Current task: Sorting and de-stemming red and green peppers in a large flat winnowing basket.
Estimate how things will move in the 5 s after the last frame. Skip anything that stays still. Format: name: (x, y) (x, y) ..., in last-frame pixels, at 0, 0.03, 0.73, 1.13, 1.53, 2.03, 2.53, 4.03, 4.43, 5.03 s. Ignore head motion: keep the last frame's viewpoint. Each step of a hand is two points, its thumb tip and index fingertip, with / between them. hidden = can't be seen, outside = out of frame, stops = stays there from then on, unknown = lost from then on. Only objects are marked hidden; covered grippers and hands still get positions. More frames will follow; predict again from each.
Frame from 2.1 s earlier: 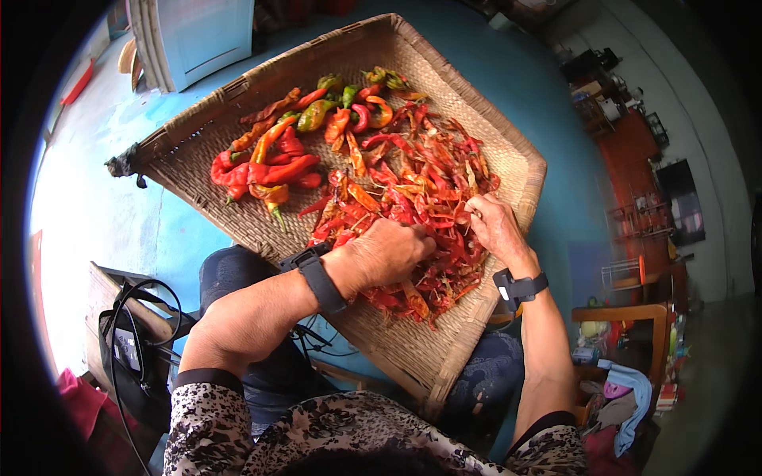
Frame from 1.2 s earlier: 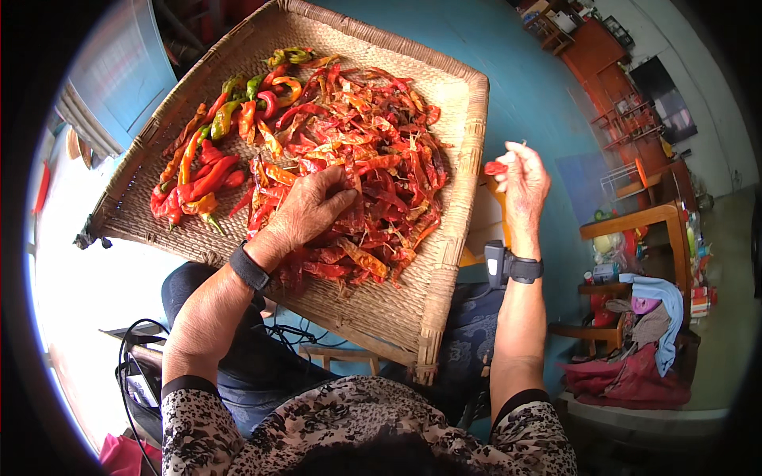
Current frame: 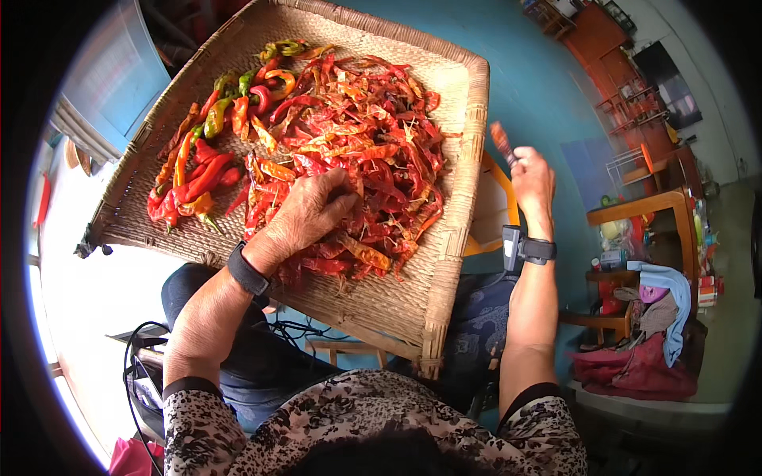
dried dark red pepper: (502, 143) (496, 157) hidden hidden hidden hidden hidden hidden hidden hidden
right hand: (514, 157)/(517, 145) (513, 162)/(517, 151) (477, 144)/(477, 146) (501, 157)/(505, 158) (440, 174)/(446, 178) (489, 156)/(495, 149) (459, 148)/(463, 151) (527, 148)/(530, 146) (425, 155)/(426, 133) (398, 174)/(393, 164)

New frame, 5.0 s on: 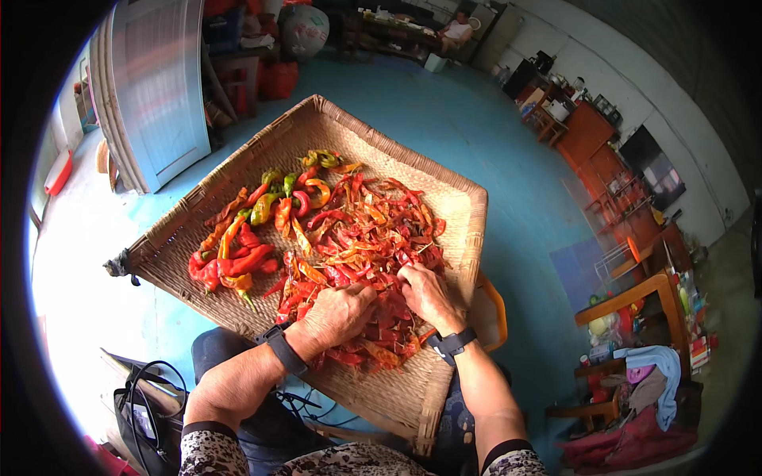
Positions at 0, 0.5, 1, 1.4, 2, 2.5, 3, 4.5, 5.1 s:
curved dried orange pepper: hidden (409, 285) (424, 313) stops
dried red pepper: hidden hidden (428, 264) (440, 248) (491, 282) hidden hidden hidden hidden
slender dried red pepper: hidden hidden hidden hidden hidden (418, 263) (481, 256) hidden hidden
right hand: (406, 284)/(403, 277) (411, 291)/(411, 284) (423, 268)/(422, 265) (442, 260)/(447, 265) (501, 277)/(502, 262) (409, 267)/(421, 266) (480, 257)/(476, 251) (451, 267)/(450, 251) (470, 257)/(470, 258)

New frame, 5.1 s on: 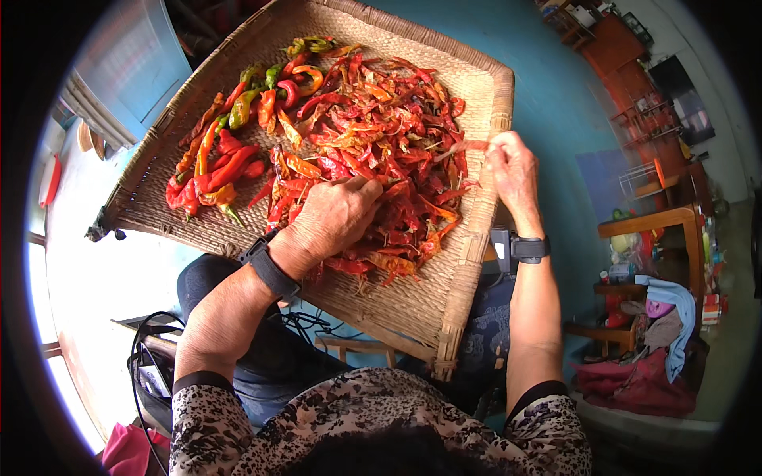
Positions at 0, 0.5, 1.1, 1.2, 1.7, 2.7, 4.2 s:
dried bright red pepper: hidden hidden (457, 159) (487, 154) hidden hidden hidden
right hand: (496, 145)/(496, 146) (470, 188)/(468, 178) (499, 173)/(497, 168) (515, 170)/(515, 166) (445, 208)/(450, 200) (443, 157)/(438, 141) (538, 172)/(541, 167)

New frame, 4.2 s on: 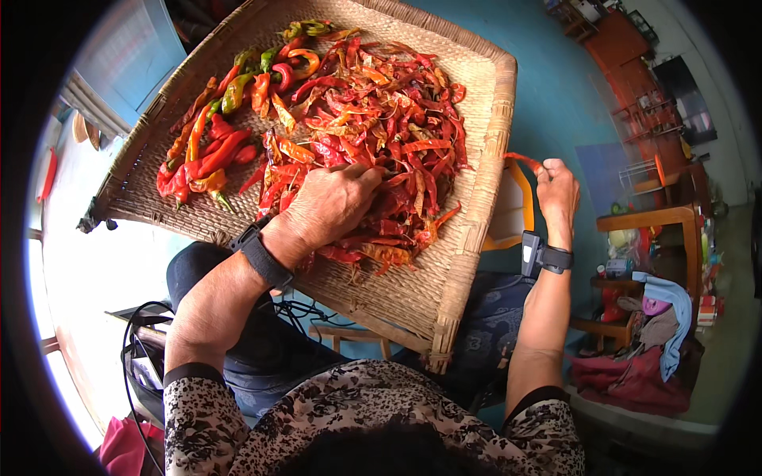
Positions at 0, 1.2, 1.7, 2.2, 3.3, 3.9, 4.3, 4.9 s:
slender dried red pepper: (426, 145) (519, 154) hidden hidden hidden hidden hidden hidden
dried red pepper with stem: hidden hidden (416, 159) (530, 148) hidden hidden hidden hidden
dried crimson peppers: hidden hidden hidden hidden hidden (411, 153) (545, 143) hidden
left hand: (372, 192)/(376, 176) (369, 194)/(376, 175) (370, 190)/(373, 176) (369, 184)/(364, 174) (371, 180)/(362, 172) (364, 173)/(357, 164) (367, 178)/(365, 171) (368, 180)/(360, 173)
right hand: (538, 161)/(541, 156) (529, 154)/(534, 151) (423, 176)/(423, 155) (532, 157)/(535, 150) (521, 157)/(527, 144) (418, 172)/(424, 172) (545, 155)/(543, 159) (520, 166)/(526, 151)

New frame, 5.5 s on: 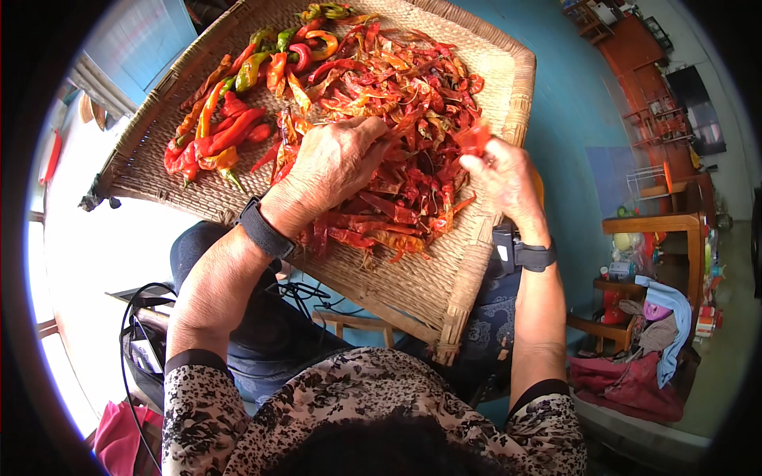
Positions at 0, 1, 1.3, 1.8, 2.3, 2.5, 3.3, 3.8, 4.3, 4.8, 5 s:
dried orange-red pepper with stem: (472, 139) (559, 169) (566, 143) hidden hidden hidden hidden hidden hidden hidden hidden
long dried pale red pepper: hidden hidden hidden (417, 156) (549, 130) (543, 165) hidden hidden hidden hidden hidden
mottled dried red peppers: hidden hidden hidden hidden hidden hidden hidden hidden hidden (460, 156) (506, 136)
left hand: (387, 146)/(378, 139) (383, 157)/(378, 149) (386, 161)/(377, 151) (390, 169)/(391, 160) (388, 175)/(389, 159) (388, 171)/(387, 160) (387, 130)/(384, 121) (386, 176)/(403, 158) (385, 172)/(393, 158) stops
right hand: (464, 160)/(469, 156) (545, 176)/(546, 179) (555, 151)/(553, 156) (430, 180)/(432, 161) (549, 130)/(543, 135) (544, 157)/(548, 156) (460, 151)/(470, 161) (537, 159)/(542, 152) (469, 168)/(458, 155) (476, 158)/(478, 152) (505, 144)/(504, 137)

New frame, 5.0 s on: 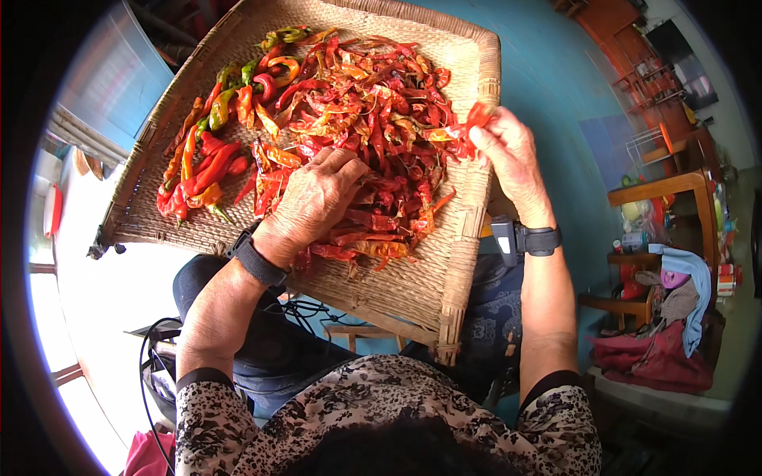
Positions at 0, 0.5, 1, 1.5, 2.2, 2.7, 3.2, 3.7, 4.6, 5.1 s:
mottled dried red peppers: (473, 124) (554, 124) (527, 142) hidden hidden hidden hidden hidden hidden hidden
small dried red pepper: hidden hidden hidden (446, 162) (510, 137) hidden hidden hidden hidden hidden
dried pale orange pepper: hidden hidden hidden hidden hidden (420, 216) (421, 212) (429, 197) hidden hidden
right hand: (472, 132)/(471, 125) (554, 129)/(552, 127) (530, 151)/(535, 141) (452, 163)/(449, 157) (515, 130)/(519, 124) (426, 220)/(430, 203) (422, 218)/(430, 214) (435, 179)/(435, 176) (483, 132)/(487, 118) (438, 154)/(446, 145)

